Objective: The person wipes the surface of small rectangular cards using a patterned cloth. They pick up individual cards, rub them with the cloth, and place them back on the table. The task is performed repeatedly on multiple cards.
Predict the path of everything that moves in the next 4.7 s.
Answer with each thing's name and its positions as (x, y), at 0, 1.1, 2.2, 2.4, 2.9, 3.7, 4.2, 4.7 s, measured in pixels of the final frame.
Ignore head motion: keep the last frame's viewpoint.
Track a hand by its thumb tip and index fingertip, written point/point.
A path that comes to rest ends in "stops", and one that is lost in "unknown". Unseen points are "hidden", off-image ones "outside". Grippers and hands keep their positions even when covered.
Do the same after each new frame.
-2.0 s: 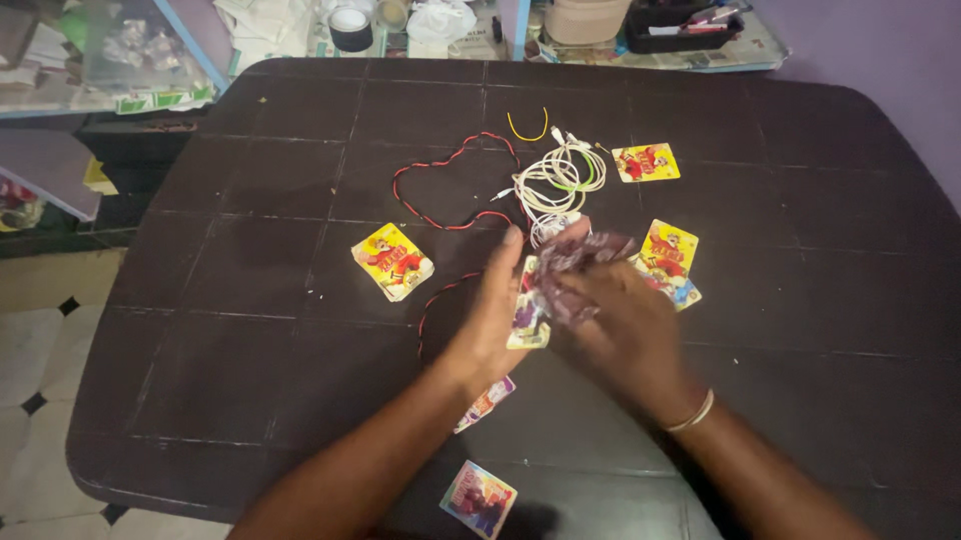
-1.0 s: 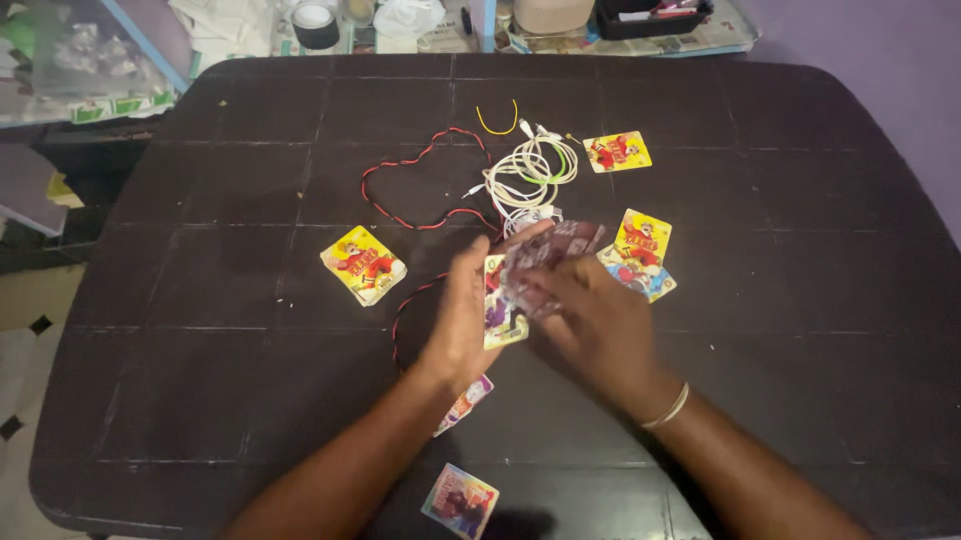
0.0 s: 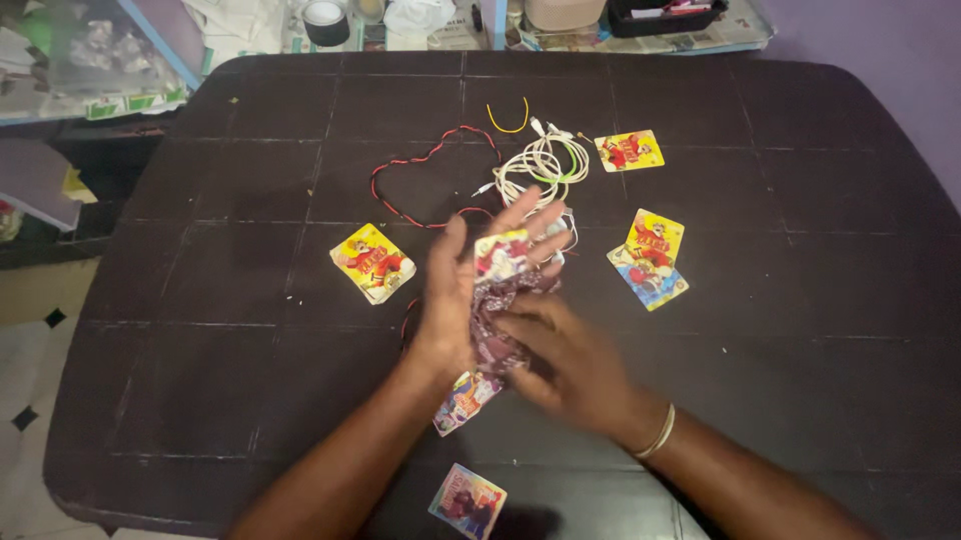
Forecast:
maroon patterned cloth: (506, 318) (539, 278) (536, 284) (552, 267) (544, 288) (525, 299) (519, 314) (512, 340)
yellow and white picture card: (502, 261) (506, 337) (510, 336) (512, 297) (512, 336) hidden hidden hidden
left hand: (449, 214)/(537, 196) (488, 230)/(556, 218) (500, 233)/(560, 222) (483, 227)/(545, 208) (494, 235)/(565, 215) (493, 229)/(553, 220) (497, 239)/(555, 226) (515, 247)/(547, 223)
right hand: (508, 369)/(498, 315) (523, 328)/(515, 295) (532, 322)/(524, 295) (547, 300)/(548, 268) (533, 323)/(530, 289) (514, 350)/(508, 324) (516, 365)/(513, 340) (506, 369)/(501, 341)

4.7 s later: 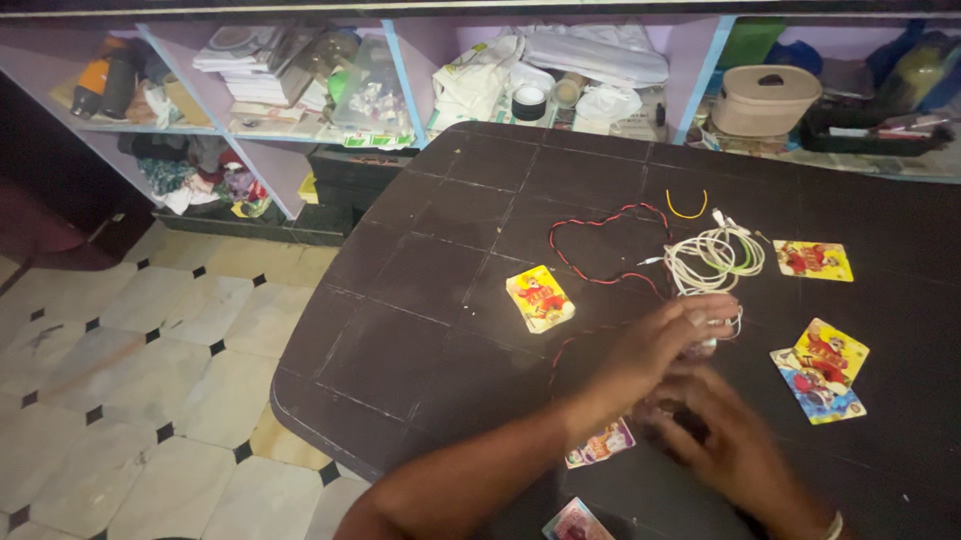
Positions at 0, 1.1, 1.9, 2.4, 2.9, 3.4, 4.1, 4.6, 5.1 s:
maroon patterned cloth: (670, 393) (683, 388) (690, 399) (668, 393) (709, 347) (686, 366) (716, 354) (762, 346) (753, 353)
yellow and white picture card: hidden hidden hidden (688, 330) (674, 321) (662, 312) (716, 323) (721, 352) (725, 338)
left hand: (698, 309)/(728, 297) (705, 312)/(725, 318) (723, 330)/(742, 366) (690, 288)/(746, 311) (656, 282)/(696, 286) (697, 311)/(688, 298) (709, 333)/(733, 318) (761, 383)/(751, 315) (763, 388)/(739, 307)
right hand: (656, 418)/(659, 389) (669, 405)/(682, 370) (706, 391)/(714, 369) (662, 406)/(669, 378) (733, 388)/(744, 368) (699, 416)/(702, 386) (720, 387)/(731, 346) (740, 359)/(766, 335) (735, 364)/(750, 345)

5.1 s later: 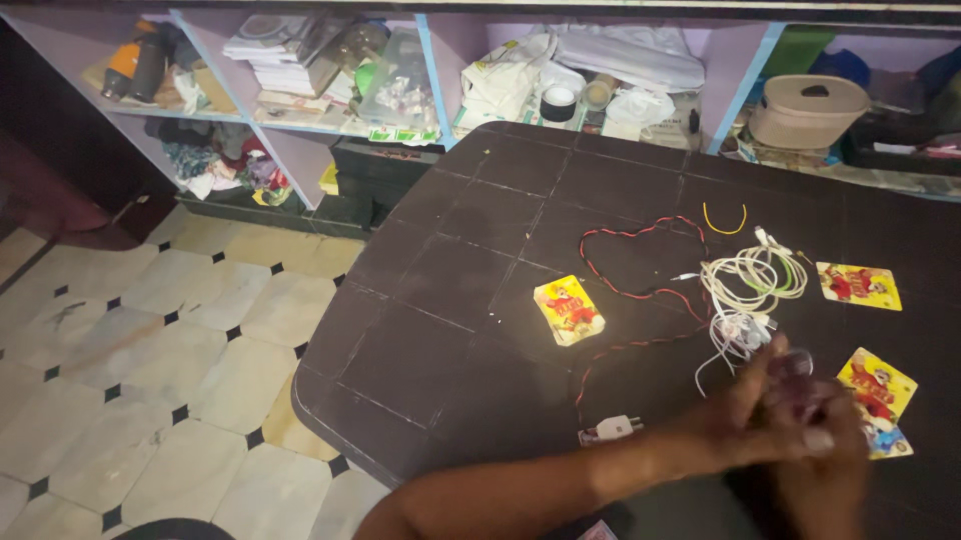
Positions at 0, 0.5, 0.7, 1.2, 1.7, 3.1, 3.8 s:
maroon patterned cloth: (796, 393) (769, 398) (773, 404) (753, 439) (758, 447) (751, 419) (713, 423)
yellow and white picture card: (768, 375) (773, 361) (783, 371) (809, 399) (809, 406) (725, 395) (721, 380)
left hand: (810, 433)/(781, 343) (787, 410)/(782, 344) (808, 447)/(812, 380) (783, 401)/(800, 386) (757, 381)/(805, 380) (722, 354)/(736, 331) (711, 328)/(773, 340)
right hand: (775, 403)/(792, 383) (739, 426)/(756, 396) (762, 432)/(786, 403) (730, 456)/(743, 421) (737, 444)/(754, 418) (747, 444)/(763, 413) (700, 460)/(699, 436)

